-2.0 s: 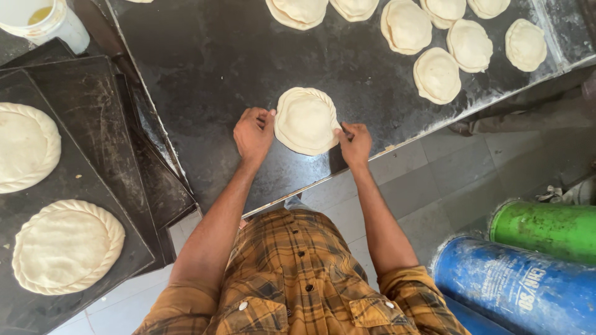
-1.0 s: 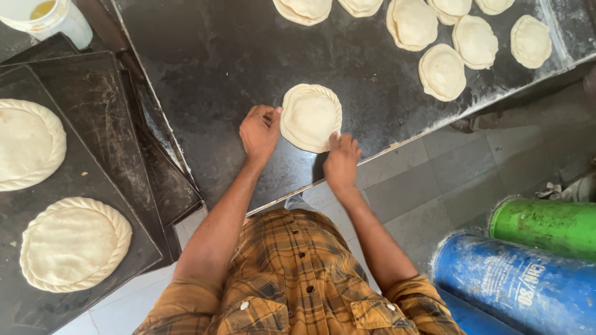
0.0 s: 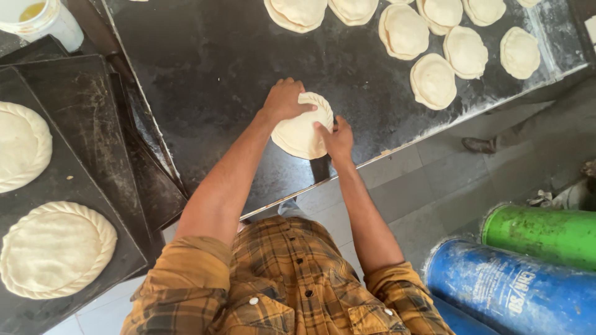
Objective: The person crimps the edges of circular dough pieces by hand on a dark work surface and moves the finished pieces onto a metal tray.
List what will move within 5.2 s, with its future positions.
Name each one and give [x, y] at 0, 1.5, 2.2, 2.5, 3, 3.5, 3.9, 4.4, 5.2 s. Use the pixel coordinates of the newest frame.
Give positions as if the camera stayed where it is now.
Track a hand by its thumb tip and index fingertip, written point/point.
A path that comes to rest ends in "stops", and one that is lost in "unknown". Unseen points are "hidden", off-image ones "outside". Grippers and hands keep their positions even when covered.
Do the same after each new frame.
round filled dough piece: [304, 126] [304, 117] [299, 115] stops
left hand: [315, 109]/[303, 91] [264, 120]/[258, 119] [265, 120]/[260, 120] [265, 120]/[260, 120] [264, 120]/[260, 121] [264, 121]/[260, 123] [265, 122]/[261, 123] [270, 120]/[266, 121] [274, 114]/[265, 108]
right hand: [317, 127]/[332, 119] [336, 104]/[331, 93] [327, 109]/[330, 99] [328, 124]/[323, 112] [327, 116]/[327, 111] [324, 123]/[330, 115] [323, 137]/[319, 124] [319, 145]/[321, 128] [319, 145]/[317, 135]

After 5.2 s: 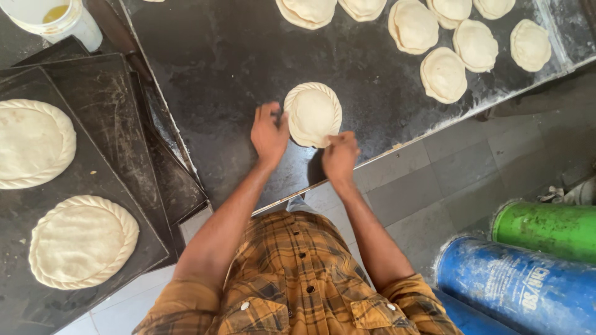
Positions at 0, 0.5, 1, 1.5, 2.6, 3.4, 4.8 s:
left hand: [286, 115]/[278, 108] [320, 100]/[317, 74] [292, 103]/[276, 91] [271, 108]/[263, 107] [269, 112]/[264, 112] [269, 111]/[266, 112] [276, 113]/[272, 112]
right hand: [332, 146]/[329, 136] [323, 108]/[336, 99] [326, 90]/[330, 86] [339, 105]/[332, 95] [334, 113]/[338, 104] [331, 126]/[330, 117] [328, 147]/[327, 130]

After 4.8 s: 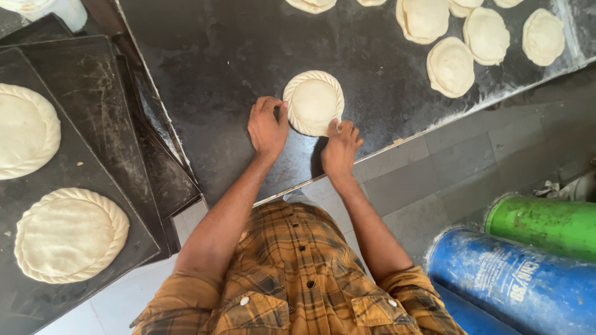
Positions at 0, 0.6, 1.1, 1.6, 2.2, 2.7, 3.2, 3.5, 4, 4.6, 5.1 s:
round filled dough piece: [314, 103] [314, 103] [323, 101] [323, 79] [307, 78] [309, 79] [305, 75] [305, 77] [304, 77] [305, 74] [306, 70]
left hand: [284, 104]/[279, 103] [286, 105]/[282, 104] [328, 85]/[314, 70] [314, 79]/[296, 59] [278, 95]/[270, 90] [281, 94]/[274, 92] [279, 92]/[272, 91] [279, 93]/[273, 92] [279, 94]/[274, 94] [285, 94]/[277, 89] [317, 116]/[306, 80]
right hand: [335, 139]/[334, 122] [327, 141]/[330, 126] [335, 97]/[342, 96] [334, 74]/[343, 54] [332, 67]/[334, 58] [345, 74]/[344, 63] [340, 89]/[333, 80] [336, 82]/[339, 75] [341, 90]/[342, 84] [349, 83]/[339, 75] [308, 140]/[310, 74]

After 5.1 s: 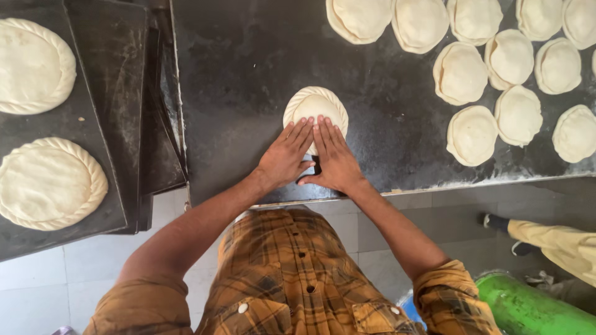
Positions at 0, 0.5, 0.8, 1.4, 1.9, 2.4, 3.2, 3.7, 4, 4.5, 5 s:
round filled dough piece: [316, 119] [318, 124] [315, 122] [313, 124] [314, 125] [319, 123] [334, 112] [322, 100] [331, 109] [317, 92] [91, 73]
left hand: [314, 166]/[313, 129] [275, 143]/[274, 128] [269, 148]/[268, 141] [264, 144]/[267, 137] [266, 148]/[265, 140] [272, 145]/[271, 139] [292, 119]/[287, 107] [321, 75]/[308, 63] [325, 93]/[320, 69] [310, 108]/[301, 86] [76, 83]/[70, 79]
right hand: [299, 186]/[319, 125] [300, 163]/[321, 108] [290, 154]/[313, 100] [279, 164]/[299, 112] [293, 167]/[321, 122] [294, 138]/[324, 92] [312, 135]/[329, 100] [325, 83]/[339, 67] [338, 100]/[344, 85] [329, 80]/[328, 48] [115, 55]/[95, 28]

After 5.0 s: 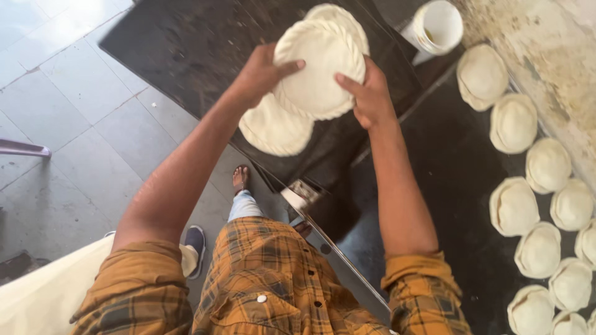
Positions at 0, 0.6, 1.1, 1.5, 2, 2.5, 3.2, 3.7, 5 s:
round filled dough piece: [319, 70] [278, 1] outside outside hidden hidden hidden hidden hidden
round filled dough piece: [531, 311] [531, 311] [531, 311] [531, 311] [531, 311] [489, 324] outside [457, 261] [456, 273]
left hand: [303, 64]/[296, 56] [279, 9]/outside [286, 29]/outside [350, 87]/[348, 84] [426, 256]/[424, 254] [472, 297]/[460, 280] [477, 299]/[475, 284] [405, 224]/[417, 204] [388, 253]/[410, 237]
right hand: [338, 75]/[342, 51] [289, 8]/outside [270, 31]/outside [326, 136]/[339, 107] [468, 326]/[477, 327] [468, 327]/[455, 331] outside [429, 264]/[443, 261] [400, 281]/[432, 273]

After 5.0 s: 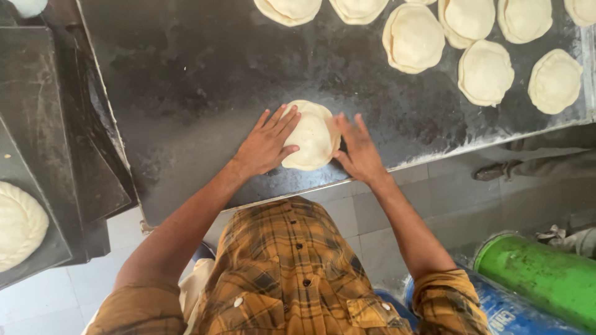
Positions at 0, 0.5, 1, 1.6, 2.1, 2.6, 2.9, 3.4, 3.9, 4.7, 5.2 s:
round filled dough piece: [308, 135] [317, 127] [320, 126] [321, 130] [317, 133] [324, 135] [319, 133] [310, 131] [305, 131] stops
left hand: [298, 149]/[297, 116] [299, 165]/[292, 124] [301, 184]/[304, 146] [304, 182]/[308, 160] [290, 133]/[288, 117] [288, 129]/[289, 122] [289, 131]/[289, 121] [291, 131]/[290, 121] stops
right hand: [331, 153]/[343, 115] [324, 169]/[340, 128] [330, 176]/[335, 149] [311, 184]/[317, 158] [328, 152]/[341, 123] [352, 127]/[356, 119] [341, 132]/[349, 122] [347, 146]/[341, 134] [341, 154]/[339, 139] [344, 149]/[351, 142] [338, 157]/[335, 150]

